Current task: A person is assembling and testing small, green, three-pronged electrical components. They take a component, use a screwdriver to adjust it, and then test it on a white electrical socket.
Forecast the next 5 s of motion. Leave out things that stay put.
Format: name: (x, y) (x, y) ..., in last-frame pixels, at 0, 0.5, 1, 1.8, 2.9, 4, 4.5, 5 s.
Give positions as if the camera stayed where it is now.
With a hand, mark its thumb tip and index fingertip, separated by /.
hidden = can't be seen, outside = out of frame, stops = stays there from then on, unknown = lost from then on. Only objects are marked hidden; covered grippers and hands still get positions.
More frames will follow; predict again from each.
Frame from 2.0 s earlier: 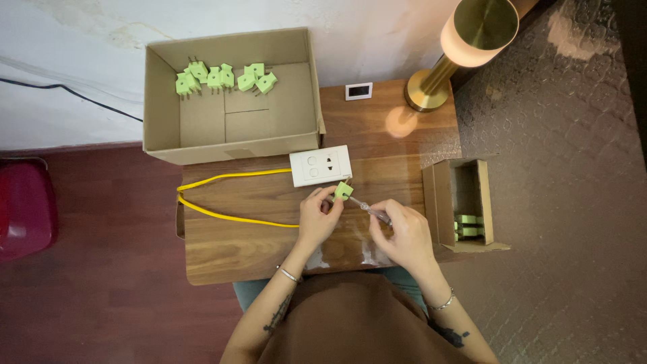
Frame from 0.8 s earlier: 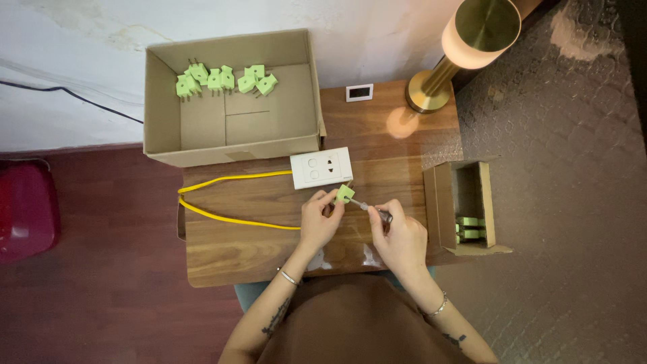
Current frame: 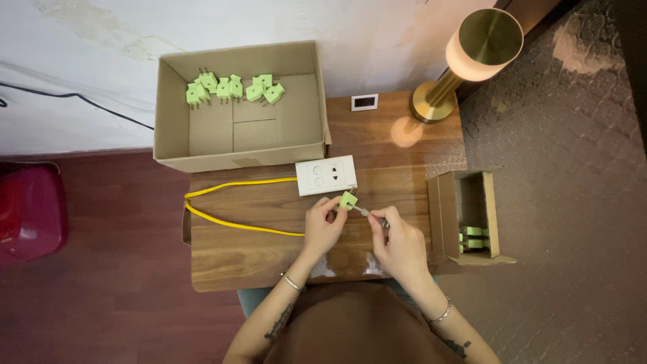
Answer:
green plug on yellow cable: (348, 201) (347, 201) (346, 200) (349, 202) (342, 185) (336, 171) stops
clear-handled screwdriver: (370, 215) (370, 213) (386, 220) (387, 185) stops
left hand: (344, 209)/(346, 199) (343, 209)/(346, 197) (342, 207)/(343, 198) (345, 212)/(345, 200) (331, 217)/(332, 214) (323, 183)/(315, 168) (322, 184)/(315, 170) (321, 185)/(315, 174)
right hand: (372, 221)/(375, 218) (368, 215)/(378, 217) (391, 223)/(396, 226) (385, 200)/(393, 195) (340, 189)/(337, 180) (328, 178)/(332, 164) stops

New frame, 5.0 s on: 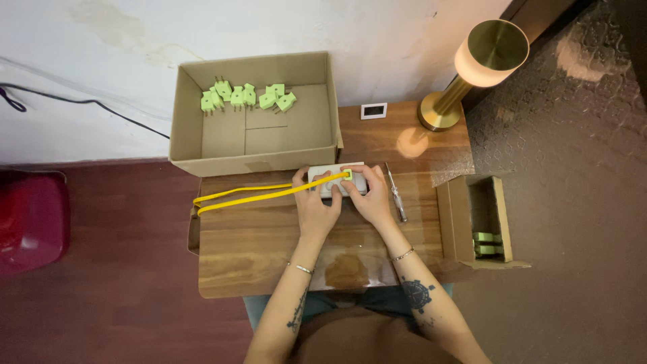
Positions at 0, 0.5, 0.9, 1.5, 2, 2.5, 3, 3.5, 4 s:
left hand: (334, 186)/(328, 175) (333, 187)/(328, 175) (328, 182)/(328, 174) (330, 181)/(324, 173) (330, 182)/(325, 176) (330, 182)/(325, 177) (327, 183)/(324, 176) (325, 182)/(313, 168) (329, 183)/(315, 168)

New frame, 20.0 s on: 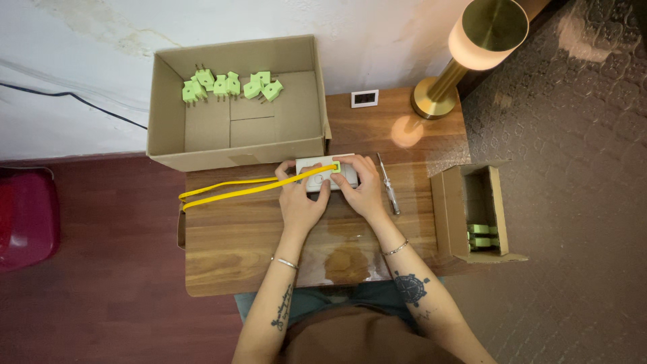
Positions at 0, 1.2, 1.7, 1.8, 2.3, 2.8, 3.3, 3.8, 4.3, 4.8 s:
left hand: (329, 182)/(320, 168) (329, 181)/(320, 167) (329, 181)/(320, 167) (329, 181)/(320, 167) (329, 181)/(320, 167) (329, 181)/(320, 167) (329, 180)/(321, 167) (329, 180)/(321, 167) (330, 180)/(323, 167) (313, 174)/(304, 168)

